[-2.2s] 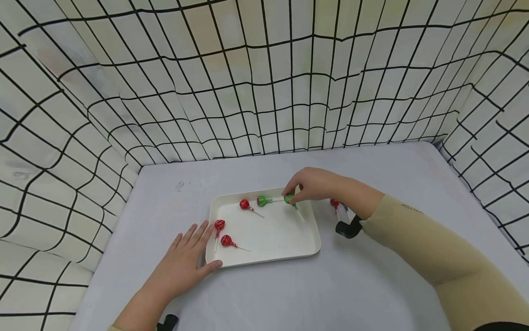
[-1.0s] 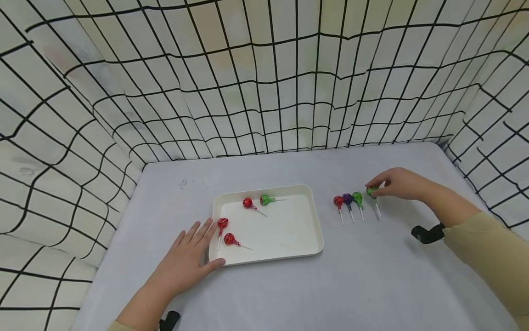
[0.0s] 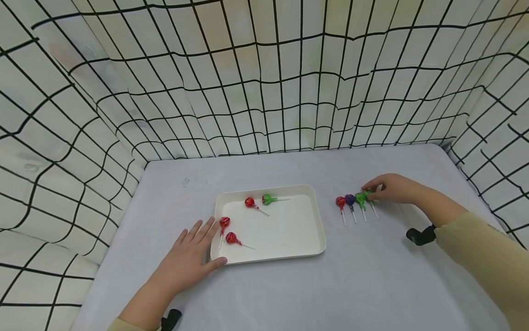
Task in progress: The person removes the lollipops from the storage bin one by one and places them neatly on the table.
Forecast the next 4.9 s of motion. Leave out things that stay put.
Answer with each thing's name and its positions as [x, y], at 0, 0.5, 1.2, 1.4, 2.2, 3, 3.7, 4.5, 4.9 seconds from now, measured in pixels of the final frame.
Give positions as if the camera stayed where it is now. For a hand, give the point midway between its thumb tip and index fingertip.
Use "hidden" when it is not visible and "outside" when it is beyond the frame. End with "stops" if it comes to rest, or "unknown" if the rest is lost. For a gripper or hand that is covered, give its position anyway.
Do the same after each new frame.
red lollipop: [232, 238] [232, 238] [232, 238] [232, 238] [232, 238] [232, 238] [231, 238] [234, 233] [241, 225]
right hand: [353, 194] [353, 189] [323, 187] [307, 188] [253, 204] [226, 233] [219, 239] [222, 233] [230, 225]

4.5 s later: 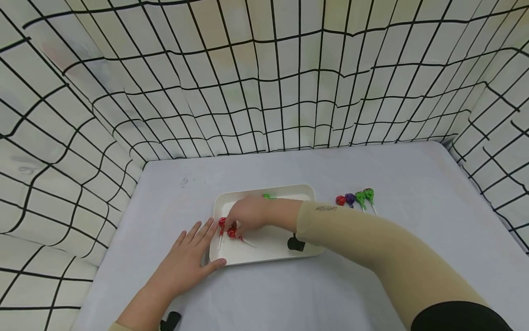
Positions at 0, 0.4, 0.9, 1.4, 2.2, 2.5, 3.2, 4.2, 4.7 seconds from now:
red lollipop: [233, 234] [240, 226] [251, 213] [275, 201] [332, 194] [363, 189] [384, 190] [379, 194] [380, 192]
right hand: [222, 233] [229, 226] [241, 214] [262, 201] [319, 192] [349, 189] [370, 189] [366, 189] [363, 186]

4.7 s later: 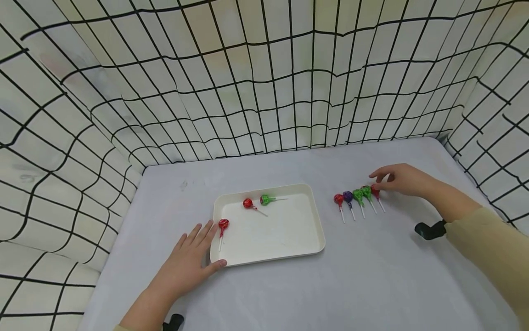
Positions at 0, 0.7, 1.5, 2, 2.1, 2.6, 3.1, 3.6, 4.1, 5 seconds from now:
right hand: [360, 183] [317, 179] [265, 188] [259, 198] [259, 200] [256, 201] stops

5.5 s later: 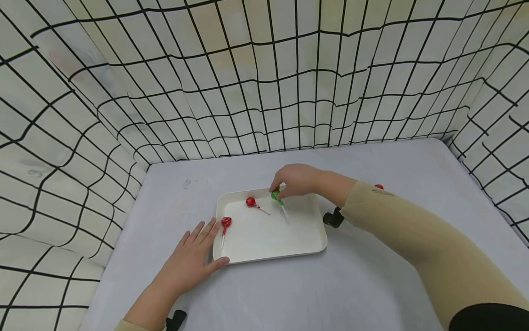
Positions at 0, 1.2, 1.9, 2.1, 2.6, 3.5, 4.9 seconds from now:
green lollipop: [276, 197] [369, 182] [391, 187] stops
right hand: [264, 197] [355, 182] [376, 186] [376, 188] [374, 186] [361, 180] [259, 192]

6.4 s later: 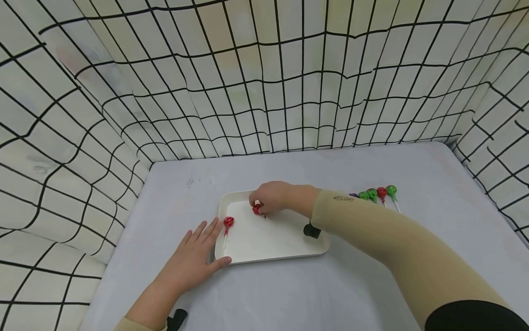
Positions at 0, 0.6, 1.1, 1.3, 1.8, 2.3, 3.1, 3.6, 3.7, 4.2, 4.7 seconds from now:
red lollipop: [258, 210] [258, 210] [257, 208] [257, 207] [260, 202] [276, 192] [345, 178] [397, 183] [401, 183] [403, 189] [402, 188]
right hand: [246, 211] [247, 213] [245, 209] [245, 208] [249, 203] [264, 192] [333, 179] [382, 182] [387, 182] [389, 188] [386, 186]

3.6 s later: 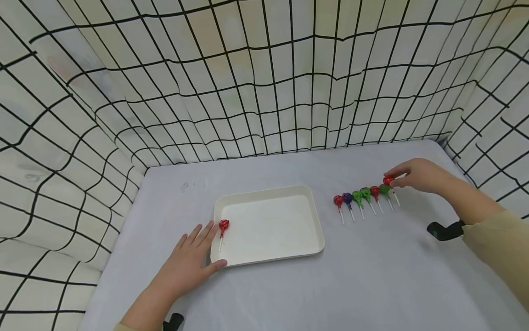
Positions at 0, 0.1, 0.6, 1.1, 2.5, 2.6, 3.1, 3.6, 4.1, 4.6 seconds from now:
right hand: [375, 181] [380, 181] [383, 186] [380, 185] [357, 174] [350, 174] [321, 179] [291, 185] [259, 195] [237, 210]

